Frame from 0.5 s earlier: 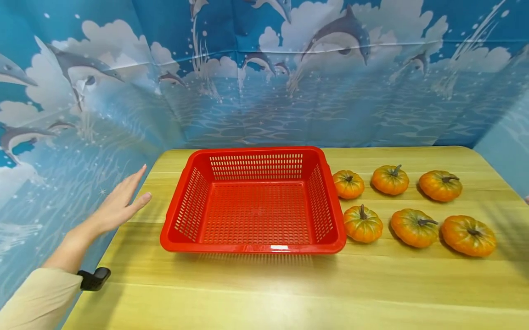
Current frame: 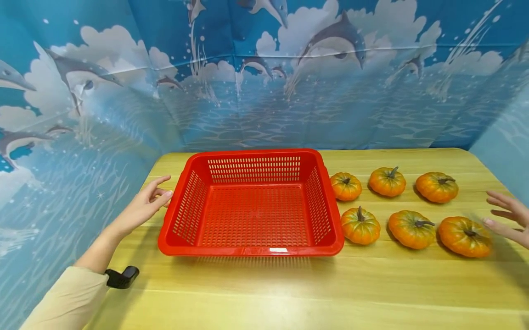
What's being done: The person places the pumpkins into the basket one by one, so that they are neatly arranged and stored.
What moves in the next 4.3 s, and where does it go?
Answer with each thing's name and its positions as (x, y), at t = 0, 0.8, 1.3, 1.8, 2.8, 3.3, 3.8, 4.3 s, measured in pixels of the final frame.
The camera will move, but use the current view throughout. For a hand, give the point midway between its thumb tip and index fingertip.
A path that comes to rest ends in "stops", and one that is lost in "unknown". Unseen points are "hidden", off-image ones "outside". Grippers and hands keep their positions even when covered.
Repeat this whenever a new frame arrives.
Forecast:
small orange pumpkin: (465, 237) (464, 236) (466, 234) (463, 217) (416, 177) (374, 166) (337, 158) (301, 154)
right hand: (495, 206) (467, 229) (466, 228) (466, 213) (424, 172) (382, 163) (346, 155) (309, 151)

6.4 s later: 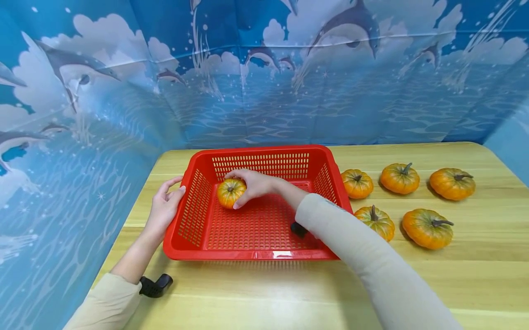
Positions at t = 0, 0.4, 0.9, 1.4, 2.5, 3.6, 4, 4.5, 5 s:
right hand: (237, 191) (234, 194) (237, 182) (241, 167) (325, 123) (462, 171) (472, 202) (454, 218) (445, 224)

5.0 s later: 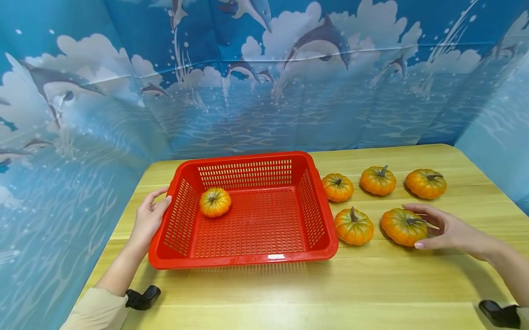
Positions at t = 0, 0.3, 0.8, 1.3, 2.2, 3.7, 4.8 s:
small orange-green pumpkin: (404, 226) (404, 225) (401, 221) (399, 212) (387, 193) (309, 165) (275, 158)
right hand: (417, 222) (414, 222) (413, 216) (411, 206) (398, 189) (321, 161) (285, 153)

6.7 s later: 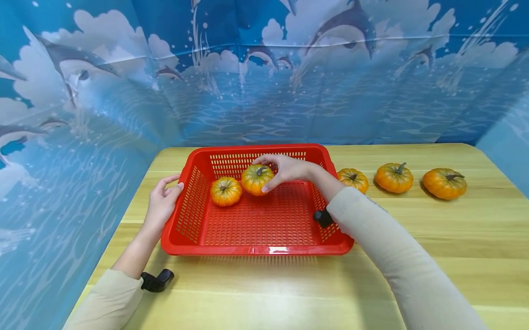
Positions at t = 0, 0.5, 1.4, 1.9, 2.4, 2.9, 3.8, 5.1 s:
right hand: (266, 176) (270, 182) (261, 186) (262, 175) (270, 146) (295, 130) (340, 140) (385, 191)

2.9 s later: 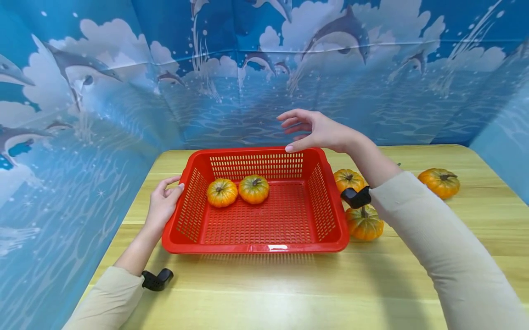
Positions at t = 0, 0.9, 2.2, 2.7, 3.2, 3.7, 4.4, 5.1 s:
small orange pumpkin with upright stem: (364, 224) (364, 224) (364, 224) (364, 224) (363, 222) (363, 221) (368, 202) (362, 181)
right hand: (291, 132) (335, 141) (379, 191) (376, 208) (372, 216) (371, 216) (378, 198) (373, 177)

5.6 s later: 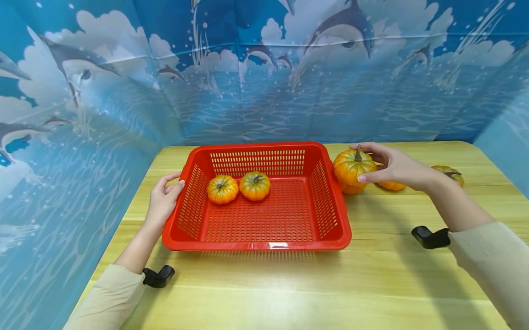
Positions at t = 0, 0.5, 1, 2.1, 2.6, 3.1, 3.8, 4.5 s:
small orange pumpkin with upright stem: (355, 167) (337, 157) (316, 150) (286, 146) (280, 147) (278, 162) (287, 184) (287, 185)
right hand: (363, 162) (345, 152) (324, 144) (294, 140) (287, 142) (285, 157) (290, 181) (291, 181)

